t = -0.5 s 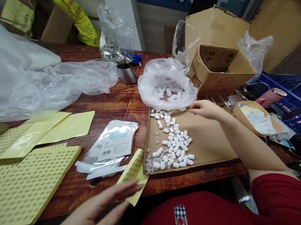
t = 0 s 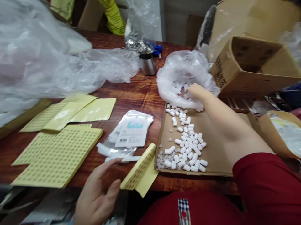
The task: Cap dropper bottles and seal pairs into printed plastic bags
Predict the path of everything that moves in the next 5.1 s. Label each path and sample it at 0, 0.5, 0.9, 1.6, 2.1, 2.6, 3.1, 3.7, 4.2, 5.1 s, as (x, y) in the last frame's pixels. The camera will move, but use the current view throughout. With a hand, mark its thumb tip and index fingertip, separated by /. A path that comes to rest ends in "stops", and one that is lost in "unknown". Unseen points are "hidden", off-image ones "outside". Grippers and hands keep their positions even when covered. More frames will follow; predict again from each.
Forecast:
translucent dropper bottle: hidden (165, 108) (123, 214) (122, 196) (116, 196) (105, 207) (158, 210) (197, 202) (203, 204) (202, 208)
folded yellow sticker sheet: (141, 170) (141, 170) (141, 170) (144, 176) (146, 175) (141, 173) (143, 165) stops
left hand: (124, 179)/(120, 159) (133, 188)/(114, 172) (127, 212)/(125, 192) (134, 183)/(126, 185) (128, 179)/(127, 174) (123, 185)/(114, 177) (162, 198)/(164, 188) (195, 191)/(196, 177) (199, 192)/(201, 177) (202, 196)/(201, 175)
right hand: (189, 96)/(187, 94) (166, 116)/(162, 100) outside/(117, 206) (139, 169)/(137, 170) (136, 168)/(135, 169) (131, 174)/(131, 175) (164, 217)/(163, 220) (205, 204)/(206, 199) (210, 205)/(210, 203) (208, 209)/(211, 203)

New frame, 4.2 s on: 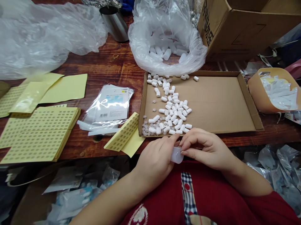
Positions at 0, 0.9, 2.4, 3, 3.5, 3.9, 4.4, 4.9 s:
translucent dropper bottle: (177, 155) (175, 157) (197, 128) (165, 152) (157, 149) (157, 146) (160, 146) (162, 146)
translucent dropper bottle: hidden hidden (163, 52) (154, 154) (146, 151) (147, 149) (150, 149) (152, 150)
left hand: (175, 147)/(178, 136) (178, 149)/(178, 134) (172, 53)/(163, 50) (170, 164)/(171, 160) (159, 151)/(162, 151) (158, 152)/(162, 142) (162, 152)/(165, 144) (164, 152)/(166, 143)
right hand: (182, 154)/(183, 153) (179, 157)/(183, 152) (198, 134)/(197, 116) (167, 161)/(160, 142) (153, 100)/(152, 101) (148, 123)/(146, 125) (162, 138)/(162, 141) (161, 136)/(160, 136)

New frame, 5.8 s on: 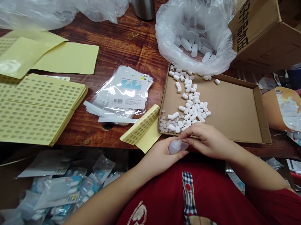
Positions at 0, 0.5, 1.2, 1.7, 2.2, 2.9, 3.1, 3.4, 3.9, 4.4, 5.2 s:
translucent dropper bottle: (183, 146) (184, 146) (190, 147) (188, 146) (189, 149) (190, 151) (190, 151) (191, 153) (192, 155) (203, 154) (203, 152)
translucent dropper bottle: (174, 147) (176, 147) (181, 147) (178, 146) (178, 148) (181, 149) (181, 149) (182, 151) (183, 155) (195, 151) (194, 149)
small clear dropper tip: (179, 141) (180, 142) (185, 142) (183, 140) (182, 143) (188, 145) (187, 145) (189, 148) (190, 153) (201, 148) hidden
white bottle cap: (217, 81) (217, 81) (214, 84) (214, 83) (195, 144) (197, 149) (197, 147) (199, 150) (198, 151) (209, 150) (207, 149)
white bottle cap: hidden hidden hidden hidden hidden hidden hidden hidden hidden (210, 126) (204, 145)
left hand: (189, 152)/(186, 144) (188, 151)/(186, 144) (199, 158)/(189, 151) (197, 156)/(186, 150) (196, 160)/(188, 152) (196, 163)/(189, 155) (196, 164)/(190, 156) (196, 164)/(189, 155) (195, 164)/(192, 156) (208, 166)/(200, 160) (209, 164)/(199, 160)
right hand: (186, 139)/(182, 142) (184, 142)/(180, 145) (212, 87)/(214, 83) (208, 84)/(206, 81) (196, 148)/(192, 142) (198, 152)/(191, 147) (197, 154)/(191, 147) (200, 156)/(194, 149) (197, 154)/(198, 153) (209, 131)/(205, 127) (207, 149)/(201, 145)

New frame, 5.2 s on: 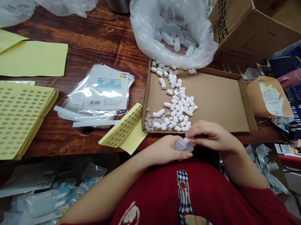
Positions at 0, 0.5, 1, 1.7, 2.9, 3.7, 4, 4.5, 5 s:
translucent dropper bottle: (189, 147) (189, 147) (191, 148) (187, 145) hidden (182, 162) (185, 162) (190, 154) (201, 152)
translucent dropper bottle: (181, 145) (181, 145) (183, 146) (179, 143) hidden (168, 159) (172, 158) (176, 156) (190, 156)
white bottle cap: (193, 143) (194, 144) hidden hidden hidden (185, 170) (188, 171) (192, 148) (200, 142)
white bottle cap: (188, 139) (188, 140) (186, 139) (184, 136) hidden (171, 166) (175, 166) (176, 143) (188, 144)
printed plastic bag: (107, 91) (107, 91) (107, 91) (107, 91) (107, 91) (105, 90) (89, 87) (163, 106) (187, 110)
white adhesive liner strip: hidden hidden hidden hidden hidden hidden hidden (161, 162) (180, 156)
left hand: (194, 157)/(186, 155) (193, 158)/(187, 154) (193, 158)/(188, 152) (193, 154)/(185, 154) (152, 181)/(158, 132) (99, 98)/(71, 101) (83, 93)/(65, 97) (146, 127)/(154, 114) (177, 128)/(188, 123)
right hand: (191, 143)/(186, 139) (188, 145)/(189, 139) (185, 139)/(187, 138) (182, 139)/(185, 137) unknown

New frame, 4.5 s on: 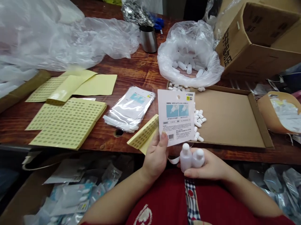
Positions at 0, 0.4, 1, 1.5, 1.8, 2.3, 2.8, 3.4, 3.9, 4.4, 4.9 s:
translucent dropper bottle: (198, 159) (209, 160) (210, 158) (212, 158) (212, 156) (205, 164) hidden hidden hidden hidden hidden
translucent dropper bottle: (186, 159) (198, 162) (199, 162) (204, 162) (198, 156) (197, 159) hidden hidden hidden hidden hidden
white bottle cap: (200, 154) (208, 151) hidden hidden hidden hidden hidden hidden hidden hidden hidden
white bottle cap: (186, 148) (197, 152) hidden hidden hidden hidden hidden hidden hidden hidden hidden
printed plastic bag: (176, 117) (196, 121) (200, 124) (191, 131) (190, 129) (193, 132) (194, 135) (203, 147) (202, 145) (200, 144) (191, 142)
white adhesive liner strip: (174, 161) (189, 159) (194, 162) hidden hidden hidden (206, 174) (210, 181) (214, 182) (220, 182) (204, 181)
left hand: (164, 131)/(170, 123) (187, 135)/(197, 132) (191, 141)/(208, 143) (200, 166)/(208, 160) (198, 164)/(201, 148) (201, 172)/(206, 150) (205, 175)/(213, 160) (212, 160)/(216, 148) (210, 157)/(213, 143) (206, 153)/(208, 140) (195, 145)/(194, 127)
right hand: (185, 179)/(181, 167) (201, 179)/(194, 170) (205, 177)/(193, 161) (207, 172)/(194, 152) (216, 171)/(203, 145) (206, 162)/(207, 132) (206, 155)/(214, 142) (220, 154)/(229, 142) (214, 154)/(221, 135) (220, 149)/(214, 134) (210, 147)/(201, 133)

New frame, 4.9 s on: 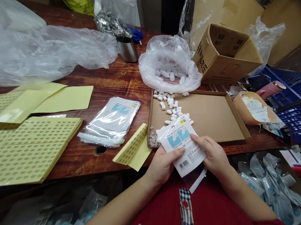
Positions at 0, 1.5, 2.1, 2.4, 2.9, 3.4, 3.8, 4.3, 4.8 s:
printed plastic bag: (182, 146) (190, 142) (194, 144) (191, 143) (192, 140) (193, 140) (190, 139) (190, 139) (194, 139)
white adhesive liner strip: (198, 181) (202, 179) (207, 181) (201, 178) (206, 178) (211, 178) (242, 128) (259, 100) hidden
left hand: (185, 147)/(183, 130) (193, 148)/(194, 139) (195, 151)/(197, 149) (199, 169)/(198, 155) (202, 167)/(199, 153) (197, 165)/(195, 152) (191, 162)/(190, 151) (194, 160)/(190, 151) (197, 162)/(193, 152)
right hand: (199, 147)/(190, 135) (204, 147)/(195, 136) (208, 151)/(199, 141) (206, 157)/(199, 143) (195, 177)/(191, 177) (219, 183)/(221, 187) (259, 144)/(259, 145) (261, 103)/(260, 99) (228, 123)/(223, 111)

